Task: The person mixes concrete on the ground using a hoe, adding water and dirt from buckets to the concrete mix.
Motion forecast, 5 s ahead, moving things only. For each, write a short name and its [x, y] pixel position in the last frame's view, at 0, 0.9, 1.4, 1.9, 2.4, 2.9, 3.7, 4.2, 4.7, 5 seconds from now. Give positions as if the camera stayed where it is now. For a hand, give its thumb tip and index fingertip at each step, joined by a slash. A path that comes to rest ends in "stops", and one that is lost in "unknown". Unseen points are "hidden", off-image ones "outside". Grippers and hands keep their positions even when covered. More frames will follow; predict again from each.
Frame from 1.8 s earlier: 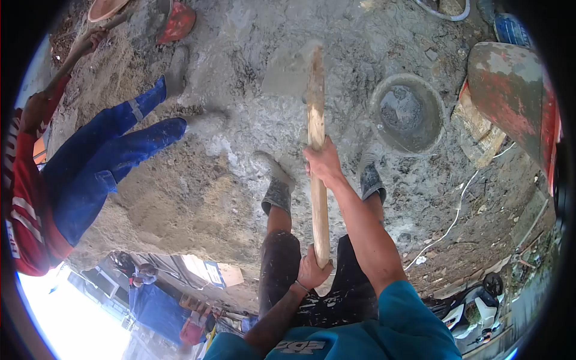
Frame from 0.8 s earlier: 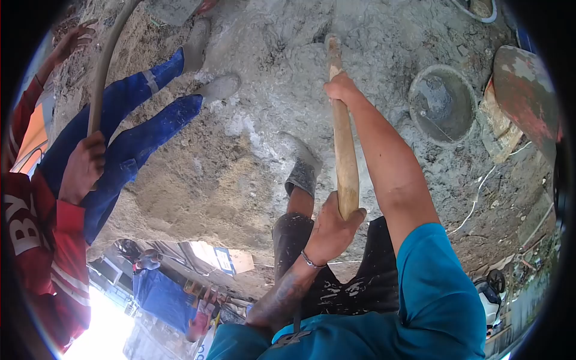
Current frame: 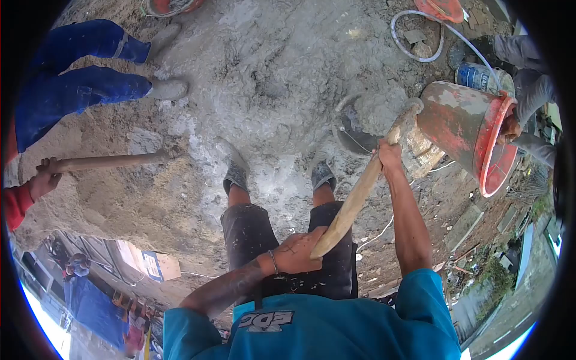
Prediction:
hoe with light wooden handle: [378, 162] [325, 84] [283, 139] [360, 168] [361, 162] [336, 131] [232, 131] [328, 171] [348, 164] [342, 152]
left hand: [322, 262]/[328, 233] [321, 155]/[313, 154] [280, 207]/[272, 204] [410, 292]/[390, 267] [292, 245]/[295, 228] [283, 214]/[282, 203] [238, 198]/[231, 196] [332, 312]/[321, 283] [260, 206]/[260, 200] [301, 255]/[299, 249]
right hand: [381, 138]/[379, 143] [326, 67]/[327, 76] [284, 123]/[291, 128] [340, 137]/[341, 141] [356, 147]/[357, 150] [335, 114]/[344, 114] [235, 120]/[242, 120] [325, 142]/[327, 147] [347, 160]/[356, 158] [337, 147]/[340, 140]

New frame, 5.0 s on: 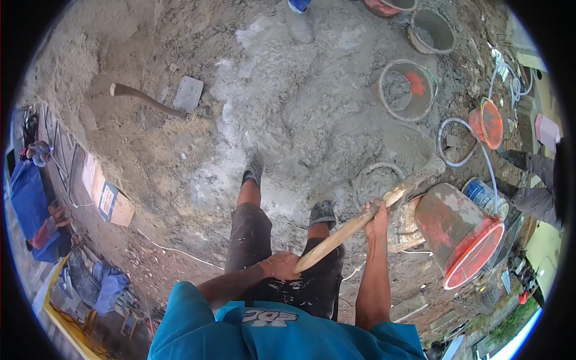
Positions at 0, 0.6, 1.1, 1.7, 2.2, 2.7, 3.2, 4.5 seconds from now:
hoe with light wooden handle: [380, 205] [279, 104] [271, 128] [299, 158] [287, 76] [314, 150] [314, 103] [326, 156]
left hand: [299, 273]/[298, 266] [295, 176]/[288, 179] [288, 204]/[282, 203] [319, 240]/[312, 240] [294, 141]/[286, 140] [299, 241]/[292, 237] [299, 177]/[292, 172] [354, 219]/[348, 218]
right hand: [377, 199]/[379, 195] [273, 97]/[277, 101] [263, 127]/[268, 124] [293, 165]/[299, 163] [283, 67]/[289, 74] [301, 153]/[307, 152] [312, 98]/[314, 104] [315, 147]/[318, 149]

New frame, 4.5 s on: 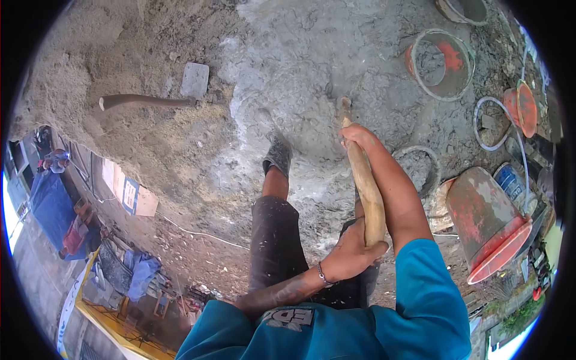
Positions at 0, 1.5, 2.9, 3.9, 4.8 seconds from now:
hoe with light wooden handle: [355, 151] [290, 83] [429, 103] [388, 166] [432, 114]
left hand: [384, 245]/[378, 240] [310, 179]/[307, 182] [350, 160]/[349, 151] [424, 244]/[407, 230] [344, 178]/[345, 167]
right hand: [341, 134]/[344, 136] [287, 73]/[302, 65] [429, 89]/[432, 90] [369, 136]/[370, 140] [433, 102]/[438, 100]

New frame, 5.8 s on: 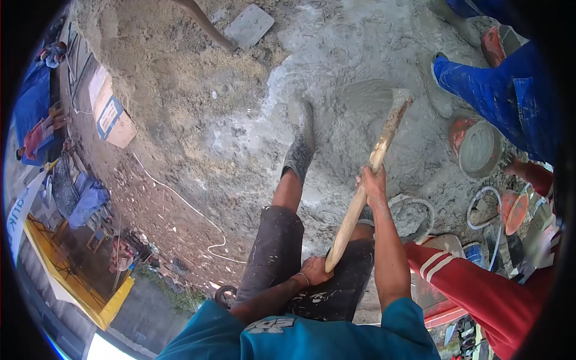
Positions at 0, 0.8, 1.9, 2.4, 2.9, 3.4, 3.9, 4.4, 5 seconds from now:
hoe with light wooden handle: [373, 166] [382, 182] [359, 170] [369, 185] [360, 118] [371, 200] [371, 179] [439, 200] [403, 170]
left hand: [333, 271]/[328, 264] [378, 270]/[371, 260] [369, 267]/[362, 260] [369, 270]/[361, 264] [359, 206]/[349, 196] [331, 276]/[327, 264] [325, 251]/[320, 238] [388, 232]/[388, 220] [345, 146]/[351, 135]
right hand: [364, 167]/[370, 163] [374, 189]/[380, 184] [351, 178]/[355, 177] [361, 186]/[368, 186] [348, 114]/[356, 116] [360, 205]/[365, 204] [360, 174]/[362, 177] [438, 194]/[435, 195] [393, 157]/[388, 157]

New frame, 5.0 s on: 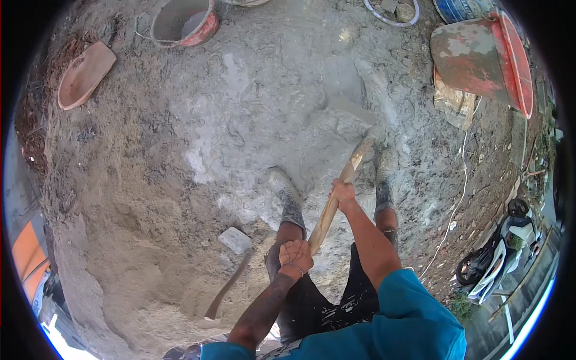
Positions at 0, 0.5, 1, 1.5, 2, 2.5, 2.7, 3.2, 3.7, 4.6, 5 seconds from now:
hoe with light wooden handle: [345, 178] [373, 139] [350, 192] [342, 209] [395, 225] [361, 200] [357, 195] [376, 207] [384, 212] [406, 213] [384, 209]
cement-stained red bucket with wire handle: [184, 22] [184, 22] [184, 22] [184, 22] [184, 22] [184, 22] [184, 22] [194, 9] [282, 27] [338, 53] [338, 53]
left hand: [310, 257]/[305, 249] [354, 188]/[353, 193] [297, 246]/[291, 238] [297, 256]/[292, 247] [363, 262]/[354, 254] [166, 31]/[143, 41] [157, 12]/[151, 23] [156, 7]/[155, 13] outside [377, 243]/[366, 234] [346, 243]/[339, 238]
right hand: [335, 181]/[336, 184] [367, 135]/[375, 136] [340, 193]/[354, 191] [332, 207]/[336, 209] [387, 218]/[389, 221] [357, 189]/[356, 194] [357, 185]/[358, 193] [374, 199]/[372, 203] [377, 206]/[375, 210] [401, 205]/[398, 207] [380, 200]/[377, 202]

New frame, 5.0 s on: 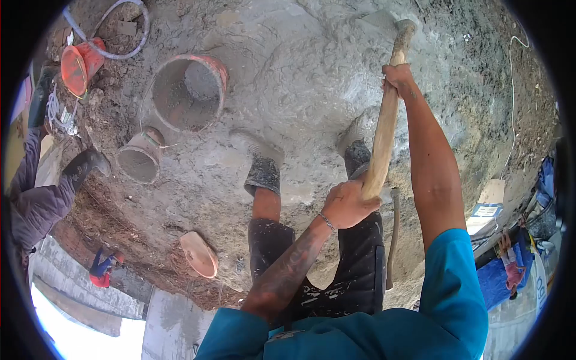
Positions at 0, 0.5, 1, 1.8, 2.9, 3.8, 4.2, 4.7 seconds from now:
hoe with light wooden handle: [392, 85] [343, 133] [153, 263] [154, 205] [303, 164] [136, 189] [197, 211] [285, 179]
left hand: [377, 200]/[368, 201] [361, 256]/[352, 247] outside [162, 261]/[160, 256] [281, 251]/[269, 240] [119, 236]/[113, 232] [156, 266]/[154, 259] [230, 222]/[220, 209]
right hand: [385, 68]/[388, 72] [333, 105]/[336, 108] [191, 173]/[207, 168] [160, 175]/[171, 165] [316, 122]/[314, 126] [140, 169]/[148, 163] [231, 168]/[233, 169] [303, 155]/[299, 157]

